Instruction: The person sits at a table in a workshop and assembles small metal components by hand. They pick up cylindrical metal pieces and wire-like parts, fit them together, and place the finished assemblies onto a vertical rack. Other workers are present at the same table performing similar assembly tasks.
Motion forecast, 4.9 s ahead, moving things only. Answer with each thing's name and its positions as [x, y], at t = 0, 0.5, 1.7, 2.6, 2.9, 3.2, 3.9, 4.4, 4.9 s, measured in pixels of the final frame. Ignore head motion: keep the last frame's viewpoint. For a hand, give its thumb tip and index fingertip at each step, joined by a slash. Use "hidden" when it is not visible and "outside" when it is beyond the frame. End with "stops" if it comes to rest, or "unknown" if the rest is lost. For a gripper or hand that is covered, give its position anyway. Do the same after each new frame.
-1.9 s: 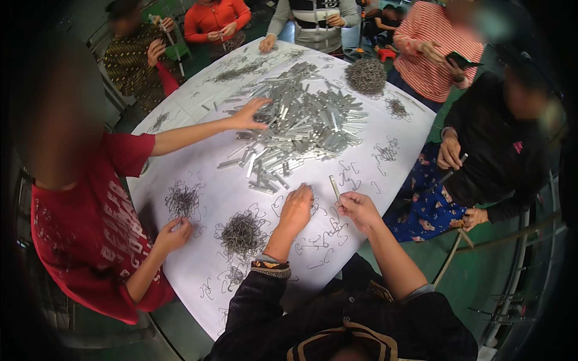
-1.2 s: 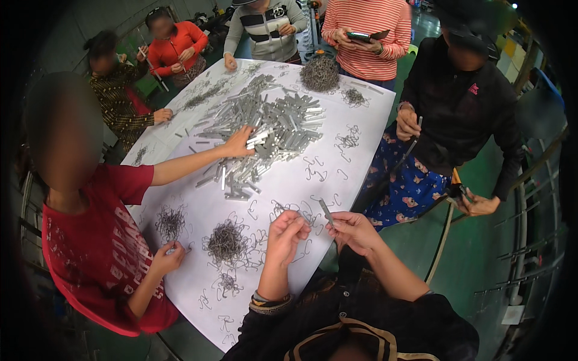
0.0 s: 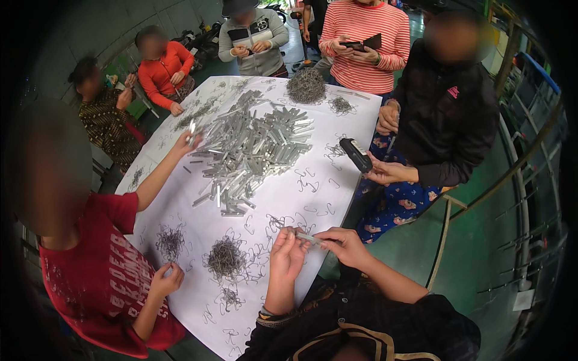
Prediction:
silver metal bar: [307, 237] [299, 244] [287, 248] [285, 247] [289, 253] [297, 259] [317, 252] [318, 253] [324, 250]
silver metal bar: hidden hidden hidden hidden [275, 182] [283, 191] [331, 220] [330, 222] [335, 221]
left hand: [290, 233]/[291, 233] [286, 240]/[284, 237] [276, 242]/[273, 241] [274, 241]/[272, 239] [277, 249]/[276, 247] [288, 250]/[285, 249] [313, 242]/[313, 241] [315, 244]/[315, 242] [324, 243]/[321, 241]
right hand: [322, 244]/[316, 237] [317, 251]/[313, 244] [317, 208]/[317, 200] [277, 204]/[277, 192] [279, 197]/[280, 195] [287, 194]/[287, 192] [328, 211]/[328, 214] [329, 217]/[321, 206] [332, 216]/[329, 197]

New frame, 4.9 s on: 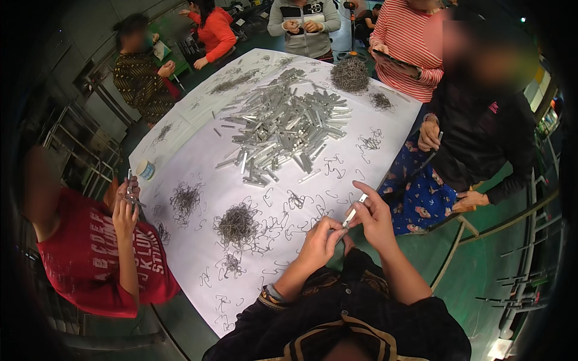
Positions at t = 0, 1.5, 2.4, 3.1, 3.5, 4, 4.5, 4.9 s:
silver metal bar: [338, 236] [335, 223] hidden [326, 218] [328, 224] hidden hidden hidden
silver metal bar: [355, 210] [341, 205] [307, 210] [338, 201] [335, 206] [323, 211] [314, 218] [303, 229]
small wire hook: hidden [280, 209] [295, 203] [290, 196] hidden hidden hidden hidden
small wire hook: hidden hidden hidden hidden [283, 215] [288, 209] [308, 214] [299, 220]
left hand: [339, 230]/[336, 227] [280, 210]/[280, 209] [293, 208]/[292, 208] [295, 204]/[294, 206] [281, 217]/[280, 215] [288, 209]/[286, 209] [306, 213]/[306, 212] [295, 224]/[292, 221]
right hand: [354, 204]/[354, 185] [338, 211]/[336, 195] [309, 221]/[312, 214] [336, 205]/[335, 194] [334, 210]/[333, 199] [319, 218]/[318, 208] [314, 226]/[317, 219] [319, 215]/[315, 204]

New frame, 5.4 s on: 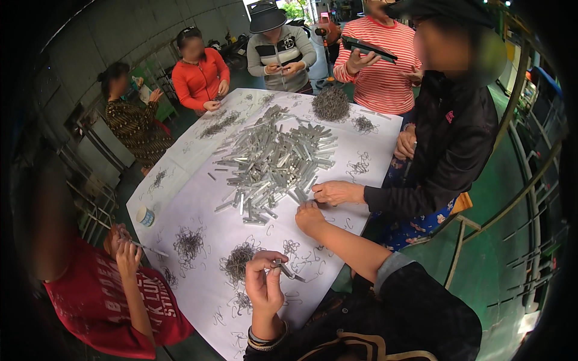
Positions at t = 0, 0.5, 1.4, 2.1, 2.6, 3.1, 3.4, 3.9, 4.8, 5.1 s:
silver metal bar: hidden hidden hidden [336, 259] [374, 256] hidden hidden hidden hidden hidden
silver metal bar: [285, 270] [294, 267] hidden [346, 246] [385, 238] hidden hidden hidden hidden hidden
silver metal bar: [302, 209] [300, 209] [331, 223] [353, 225] [395, 216] [372, 255] [368, 259] [360, 261] [355, 268] [356, 271]
small wire hook: [275, 262] [288, 259] hidden hidden hidden hidden hidden hidden hidden hidden
small wire hook: hidden hidden hidden hidden hidden hidden [288, 252] [304, 255] [352, 265] hidden
left hand: [277, 267]/[271, 266] [290, 263]/[284, 262] [328, 250]/[327, 246] [330, 244]/[327, 237] [288, 247]/[287, 246] [284, 255]/[281, 254] [288, 252]/[285, 252] [300, 254]/[298, 253] [350, 268]/[347, 264] [356, 276]/[354, 274]
right hand: [304, 219]/[301, 212] [303, 214]/[305, 210] [329, 224]/[331, 211] [354, 225]/[359, 213] [394, 220]/[399, 207] [375, 258]/[376, 249] [370, 263]/[370, 255] [362, 266]/[363, 258] [356, 276]/[357, 268] [361, 252]/[360, 249]

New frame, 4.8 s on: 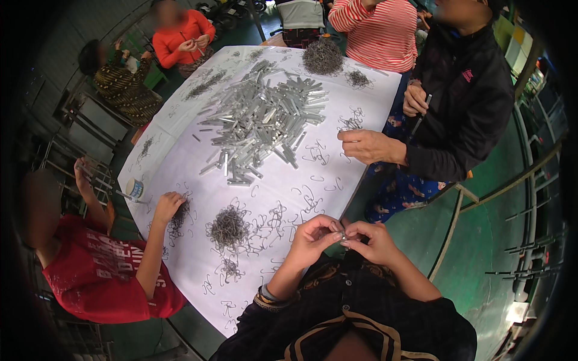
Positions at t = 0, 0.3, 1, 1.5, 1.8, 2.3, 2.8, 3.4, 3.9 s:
silver metal bar: hidden hidden [290, 162] [320, 194] [343, 211] [346, 219] [351, 224] [362, 221] [357, 224]
left hand: [338, 236]/[335, 232] [344, 246]/[342, 243] [344, 253]/[341, 250] [339, 243]/[334, 242] [343, 242]/[337, 240] [347, 243]/[340, 241] [341, 243]/[337, 237] [257, 219]/[254, 212] [242, 223]/[229, 211]
right hand: [345, 244]/[346, 236] [352, 218]/[351, 214] [294, 167]/[299, 164] [321, 206]/[318, 202] [341, 223]/[339, 215] [345, 230]/[345, 224] [349, 233]/[353, 229] [357, 230]/[360, 225] [354, 232]/[357, 228]

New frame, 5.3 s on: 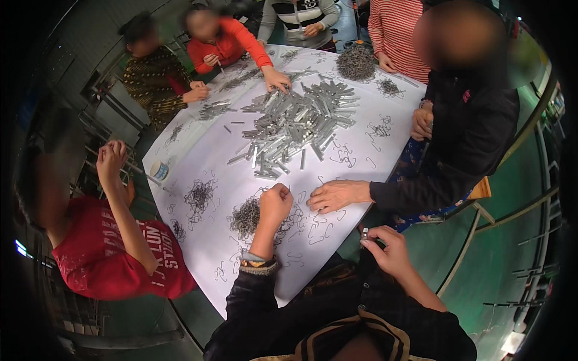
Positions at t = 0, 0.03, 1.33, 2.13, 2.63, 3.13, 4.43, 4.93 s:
silver metal bar: hidden hidden hidden hidden [319, 147] [330, 167] [375, 213] [381, 221]
small wire hook: [288, 190] [294, 193] [355, 227] hidden hidden hidden hidden hidden
left hand: [286, 197]/[288, 197] [291, 197]/[294, 196] [352, 228]/[352, 226] [358, 245]/[359, 242] [356, 242]/[359, 238] [359, 241]/[360, 237] [365, 237]/[364, 232] [274, 165]/[261, 160]
right hand: [364, 243]/[368, 238] [363, 243]/[367, 238] [360, 243]/[362, 238] [343, 176]/[347, 169] [318, 160]/[322, 154] [329, 176]/[330, 177] [372, 223]/[376, 220] [380, 226]/[385, 222]

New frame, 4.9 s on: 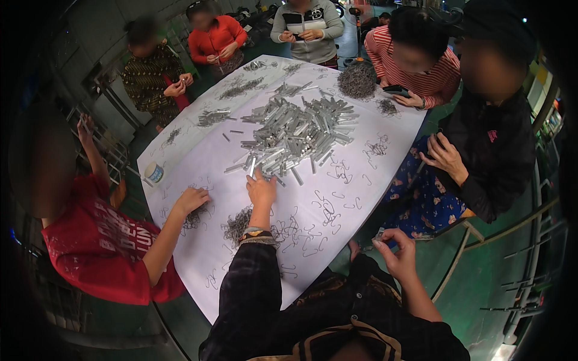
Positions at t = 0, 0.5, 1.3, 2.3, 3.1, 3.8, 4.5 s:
silver metal bar: [377, 238] [373, 240] [375, 238] [369, 239] [358, 242] [360, 252] hidden
small bunch of silver metal bars: [268, 180] [311, 193] [313, 197] hidden [315, 206] [315, 206] [309, 204]
small wire hook: hidden hidden hidden [322, 202] [355, 234] [361, 249] hidden
left hand: [273, 178]/[259, 173] [325, 207]/[323, 196] [322, 214]/[316, 214] [323, 207]/[322, 205] [351, 237]/[353, 233] [355, 256]/[356, 254] [356, 271]/[358, 269]
right hand: [376, 243]/[381, 239] [372, 246]/[377, 242] [373, 246]/[378, 240] [370, 247]/[373, 243] [359, 250]/[362, 245] [366, 252]/[362, 248] [320, 214]/[318, 213]

